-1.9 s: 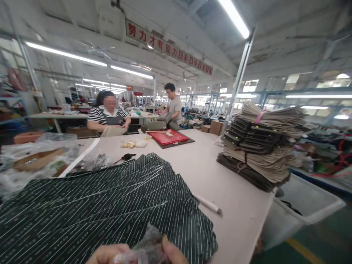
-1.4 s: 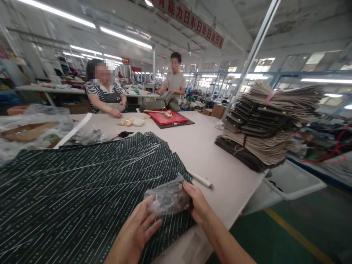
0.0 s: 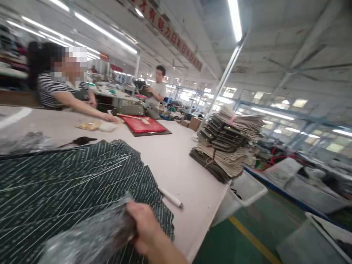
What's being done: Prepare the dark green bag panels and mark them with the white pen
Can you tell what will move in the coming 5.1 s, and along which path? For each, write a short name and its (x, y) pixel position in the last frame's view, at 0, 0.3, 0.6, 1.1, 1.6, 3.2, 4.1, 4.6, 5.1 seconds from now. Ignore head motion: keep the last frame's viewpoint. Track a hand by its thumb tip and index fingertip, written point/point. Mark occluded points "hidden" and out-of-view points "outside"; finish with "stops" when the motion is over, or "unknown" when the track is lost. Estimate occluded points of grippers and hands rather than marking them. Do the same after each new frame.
small clear plastic bag of dark metal snaps: (91, 236) outside outside outside hidden hidden hidden (71, 252) (217, 179)
right hand: (122, 199)/(119, 215) (57, 241)/(68, 245) outside outside outside outside outside (113, 200)/(97, 213) (223, 166)/(222, 172)

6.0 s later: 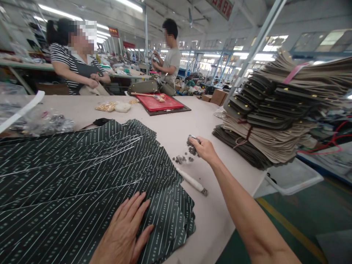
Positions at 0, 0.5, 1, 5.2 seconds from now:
small clear plastic bag of dark metal snaps: (191, 147) (194, 146) (197, 144) (200, 154)
right hand: (191, 138)/(193, 145) (195, 135)/(194, 141) (198, 132)/(197, 138) (192, 167)/(190, 171)

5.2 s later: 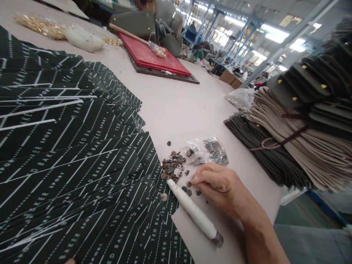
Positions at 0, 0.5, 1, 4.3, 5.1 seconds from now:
right hand: (199, 181)/(195, 189) (174, 212)/(161, 207) (182, 197)/(177, 187) unknown

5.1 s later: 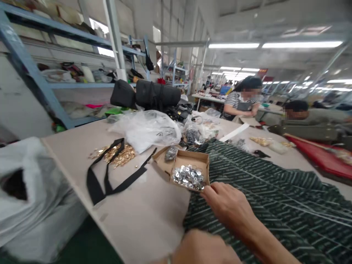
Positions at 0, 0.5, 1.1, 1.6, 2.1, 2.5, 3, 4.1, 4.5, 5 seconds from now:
shallow cardboard box of silver washers: (190, 171) (167, 211) (165, 213) (165, 213) (163, 216) stops
small silver metal washers: hidden hidden hidden hidden (163, 197) (163, 203) (160, 202) (160, 203) (157, 201) (162, 205)
right hand: (207, 191)/(209, 197) (184, 241)/(182, 250) (182, 246)/(177, 239) (183, 243)/(177, 237) (183, 242)/(178, 226) (158, 210)/(158, 197) (160, 212)/(160, 193) (163, 207)/(162, 205) (166, 209)/(165, 204) (163, 205)/(163, 205)

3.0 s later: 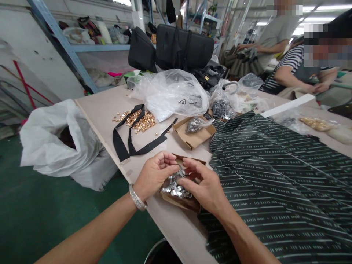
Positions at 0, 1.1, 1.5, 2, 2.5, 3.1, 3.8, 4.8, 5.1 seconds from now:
small silver metal washers: (181, 170) (181, 171) (179, 169) (184, 174) (183, 175) (182, 176) (182, 176) (185, 176) (186, 176)
left hand: (182, 167)/(175, 160) (183, 170)/(180, 170) (181, 168)/(176, 167) (187, 178)/(184, 170) (183, 175)/(181, 173) (182, 176)/(179, 175) (182, 174)/(177, 173) (187, 177)/(180, 174) (187, 179)/(180, 179)
right hand: (181, 180)/(182, 162) (185, 176)/(183, 173) (187, 178)/(186, 173) (185, 174)/(184, 174) (186, 170)/(188, 173) (186, 178)/(182, 171) (183, 180)/(181, 173) (185, 180)/(187, 179) (191, 173)/(185, 168)

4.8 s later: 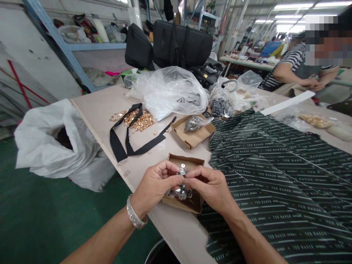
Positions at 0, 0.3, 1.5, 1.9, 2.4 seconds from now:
left hand: (186, 178)/(178, 175) (185, 180)/(179, 179) (183, 180)/(180, 183) stops
right hand: (184, 180)/(186, 180) (190, 174)/(184, 168) (188, 173)/(186, 177) (194, 167)/(192, 171) (194, 168)/(191, 172)

